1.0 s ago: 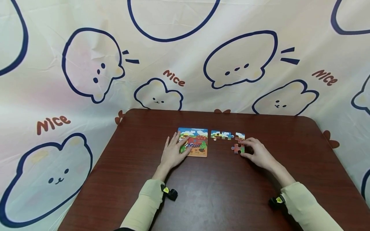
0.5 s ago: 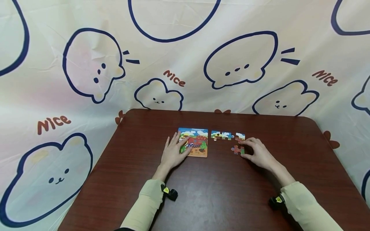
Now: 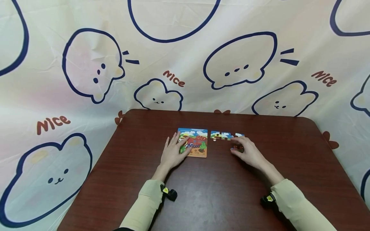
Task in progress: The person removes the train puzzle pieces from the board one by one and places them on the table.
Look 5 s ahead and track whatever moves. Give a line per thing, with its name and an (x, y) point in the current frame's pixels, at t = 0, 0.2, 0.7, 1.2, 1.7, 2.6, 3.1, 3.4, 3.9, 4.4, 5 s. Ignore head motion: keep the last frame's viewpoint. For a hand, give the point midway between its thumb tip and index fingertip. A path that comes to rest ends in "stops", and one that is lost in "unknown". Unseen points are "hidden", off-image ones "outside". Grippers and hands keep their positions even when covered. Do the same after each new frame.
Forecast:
red puzzle piece with purple train wheels: (193, 143) (193, 143) (193, 143) (193, 143) (193, 143) (192, 142) (191, 142) (192, 142) (194, 141) (194, 140) (207, 142)
right hand: (228, 145) (220, 143) (198, 141) (192, 142) (191, 142) (190, 141) (189, 141) (190, 141) (193, 140) (193, 139) (206, 141)

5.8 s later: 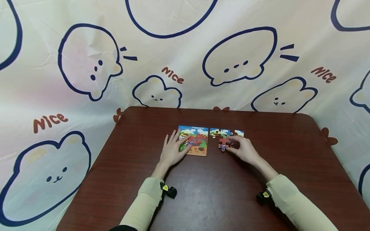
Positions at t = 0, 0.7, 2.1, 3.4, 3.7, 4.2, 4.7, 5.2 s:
left hand: (187, 141) (187, 141) (180, 138) (179, 140) (179, 140) (179, 140) (179, 142) (179, 143)
right hand: (223, 143) (224, 144) (204, 135) (184, 138) (183, 138) (181, 139) stops

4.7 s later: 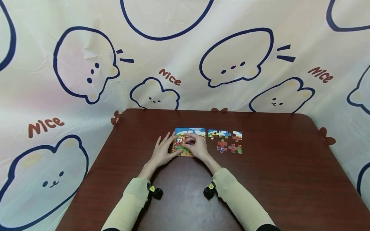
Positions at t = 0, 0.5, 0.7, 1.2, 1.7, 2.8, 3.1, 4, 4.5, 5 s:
puzzle piece with train face: (180, 141) (181, 140) (181, 140) (181, 140) (183, 139) (199, 136) (205, 139) (211, 144) stops
right hand: (179, 140) (178, 140) (179, 139) (179, 138) (180, 139) (196, 136) (203, 139) (209, 144) (208, 144) (196, 150)

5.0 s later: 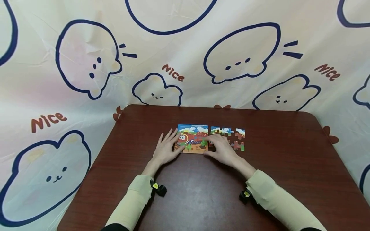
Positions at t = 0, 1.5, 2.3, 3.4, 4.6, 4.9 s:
orange corner puzzle piece with cactus and rock: (203, 148) (203, 147) (201, 146) (216, 150) (236, 157) (238, 157)
right hand: (199, 147) (195, 145) (194, 144) (212, 149) (234, 157) (236, 158)

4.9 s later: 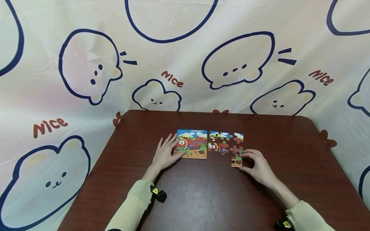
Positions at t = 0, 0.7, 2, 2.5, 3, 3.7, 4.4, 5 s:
right hand: (235, 162) (232, 158) (190, 147) (187, 151) (187, 153) (187, 151) (186, 151) (186, 148)

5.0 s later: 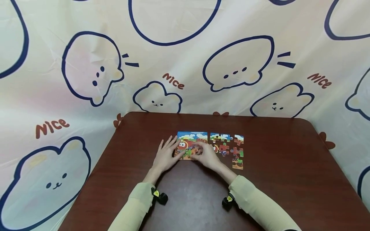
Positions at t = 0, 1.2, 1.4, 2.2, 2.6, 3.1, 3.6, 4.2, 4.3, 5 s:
orange edge puzzle piece with green cactus: (192, 152) (218, 157) (223, 158) (226, 160) (226, 160) (226, 160) hidden hidden hidden hidden
right hand: (186, 150) (215, 155) (219, 156) (224, 158) (224, 159) (222, 155) (209, 146) (187, 146) (186, 146) (183, 150)

